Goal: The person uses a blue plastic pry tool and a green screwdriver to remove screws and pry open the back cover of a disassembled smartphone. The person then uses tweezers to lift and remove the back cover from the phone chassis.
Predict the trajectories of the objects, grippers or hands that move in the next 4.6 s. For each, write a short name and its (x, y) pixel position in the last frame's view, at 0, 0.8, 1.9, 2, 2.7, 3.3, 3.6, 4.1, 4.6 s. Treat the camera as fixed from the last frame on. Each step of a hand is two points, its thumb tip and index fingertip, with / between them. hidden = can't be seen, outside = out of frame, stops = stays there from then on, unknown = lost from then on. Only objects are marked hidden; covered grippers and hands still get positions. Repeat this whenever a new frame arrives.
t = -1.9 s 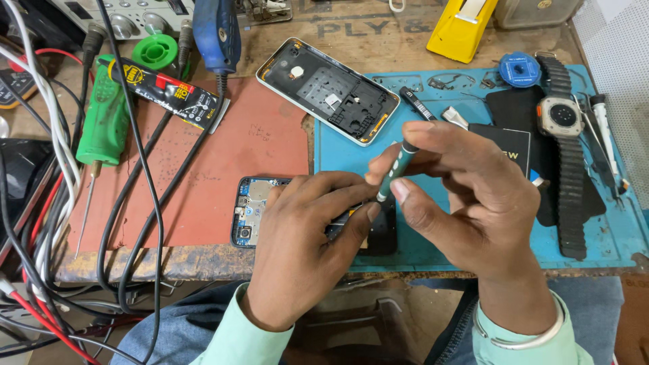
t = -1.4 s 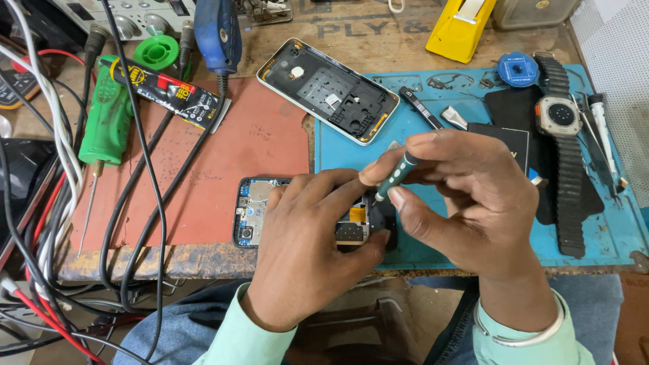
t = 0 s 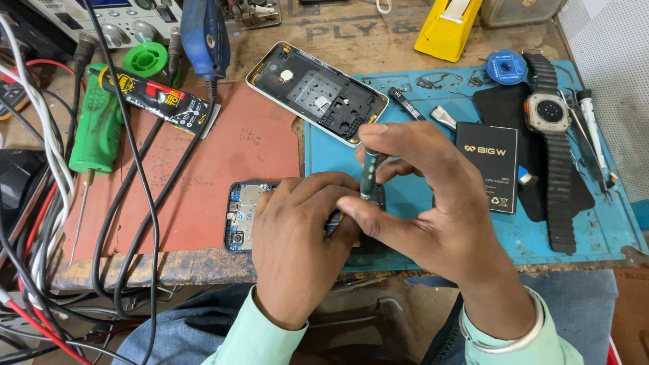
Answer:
right hand: (353, 204)/(375, 133) (350, 198)/(377, 135) (349, 211)/(364, 148) (348, 192)/(373, 133) (345, 198)/(355, 132) (358, 193)/(372, 121) (355, 198)/(375, 126) (362, 187)/(381, 119) (356, 194)/(371, 123)

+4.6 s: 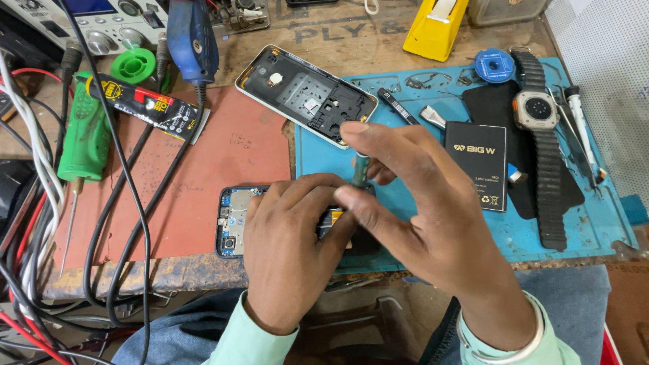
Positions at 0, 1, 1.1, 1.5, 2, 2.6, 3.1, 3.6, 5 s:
green precision screwdriver: (360, 172) (360, 170) (364, 167) (356, 181) (365, 169) (449, 132) (469, 122) (422, 136) (399, 163)
left hand: (355, 215)/(345, 201) (354, 214)/(345, 200) (353, 215)/(345, 202) (351, 217)/(345, 201) (356, 213)/(345, 202) (361, 207)/(347, 202) (335, 114)/(328, 103) (375, 256)/(352, 198) (375, 254)/(351, 196)
right hand: (348, 196)/(359, 125) (348, 195)/(361, 123) (349, 196)/(359, 122) (344, 206)/(352, 134) (350, 196)/(365, 124) (421, 145)/(517, 72) (435, 132)/(541, 77) (400, 158)/(477, 73) (380, 180)/(413, 132)

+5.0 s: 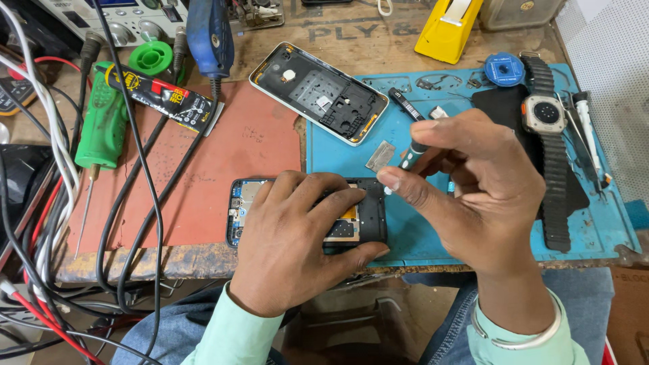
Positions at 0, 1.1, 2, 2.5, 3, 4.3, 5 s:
green precision screwdriver: (408, 161) (396, 163) (401, 153) (396, 158) (393, 162) (397, 155) (401, 149)
right hand: (388, 177)/(423, 131) (368, 196)/(413, 122) (392, 178)/(415, 104) (393, 185)/(407, 109) (387, 182)/(403, 114) (377, 181)/(408, 118) (401, 163)/(426, 99)

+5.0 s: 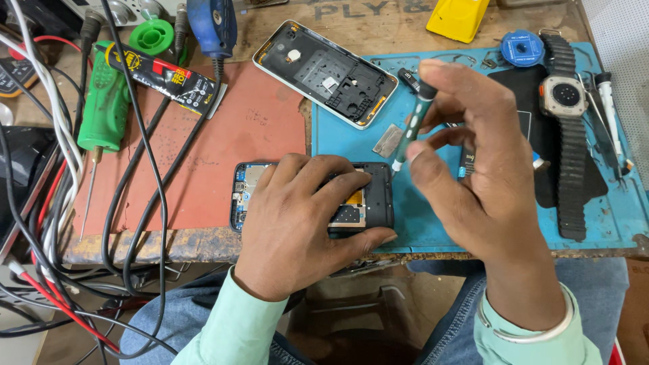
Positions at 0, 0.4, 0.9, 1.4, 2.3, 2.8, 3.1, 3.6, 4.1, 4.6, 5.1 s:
green precision screwdriver: (410, 133) (406, 135) (412, 137) (415, 135) (427, 129) (496, 109) (501, 105) (431, 141) (407, 158) (416, 173) (401, 168)
left hand: (387, 237)/(363, 177) (386, 237)/(363, 176) (386, 237)/(364, 176) (387, 237)/(375, 186) (384, 219)/(365, 187) (374, 165)/(361, 160) (360, 108)/(357, 64) (375, 244)/(369, 169) (378, 242)/(370, 171) (380, 241)/(369, 172) (380, 208)/(385, 182)
right hand: (410, 147)/(439, 78) (392, 162)/(425, 90) (402, 160)/(430, 87) (397, 162)/(431, 81) (410, 160)/(472, 64) (462, 133)/(586, 46) (469, 128)/(596, 46) (414, 169)/(476, 80) (392, 193)/(431, 110) (404, 196)/(419, 145) (372, 194)/(397, 132)

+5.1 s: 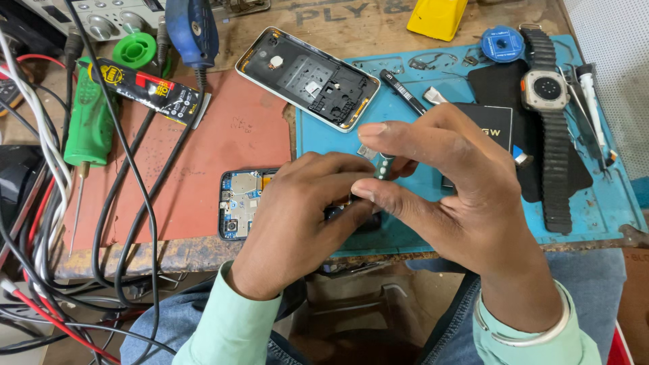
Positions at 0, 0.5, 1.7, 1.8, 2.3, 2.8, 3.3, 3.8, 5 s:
green precision screwdriver: (383, 169) (389, 171) (385, 161) (385, 161) (383, 156) (382, 160) (387, 157) (376, 170) (376, 165)
left hand: (369, 209)/(373, 183) (374, 205)/(367, 193) (374, 202)/(362, 190) (376, 203)/(366, 185) (379, 200)/(378, 178) (375, 199)/(368, 183) (334, 198)/(317, 160) (279, 172)/(265, 165) (282, 171)/(268, 163)
right hand: (358, 196)/(376, 134) (385, 192)/(398, 136) (371, 192)/(397, 123) (365, 190)/(405, 116) (382, 184)/(396, 117) (367, 188)/(396, 122) (358, 194)/(396, 113) (370, 198)/(384, 125) (363, 190)/(388, 120)

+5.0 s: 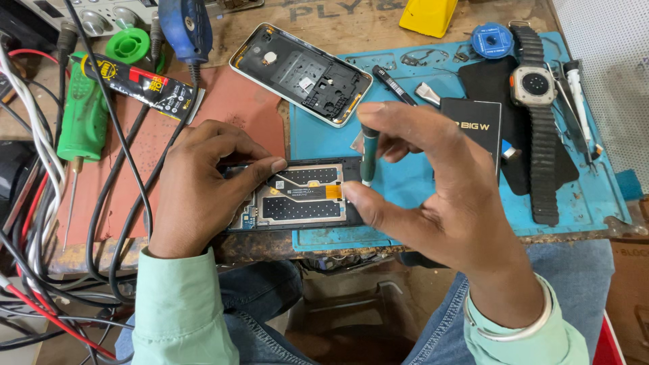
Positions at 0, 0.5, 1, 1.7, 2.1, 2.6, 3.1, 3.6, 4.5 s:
green precision screwdriver: (368, 158) (381, 148) (384, 142) (376, 151) (381, 143) (381, 144) (405, 127) (474, 90) (386, 162)
left hand: (277, 166)/(262, 159) (276, 166)/(263, 160) (277, 165)/(263, 158) (278, 166)/(262, 159) (277, 165)/(263, 159) (277, 165)/(263, 156) (332, 188)/(315, 159) (341, 164)/(332, 156) (348, 230)/(344, 147)
right hand: (355, 184)/(379, 114) (365, 171)/(389, 101) (371, 160)/(386, 95) (364, 179)/(381, 99) (368, 174)/(385, 93) (372, 172)/(393, 90) (401, 149)/(450, 62) (454, 116)/(569, 26) (384, 189)/(400, 106)

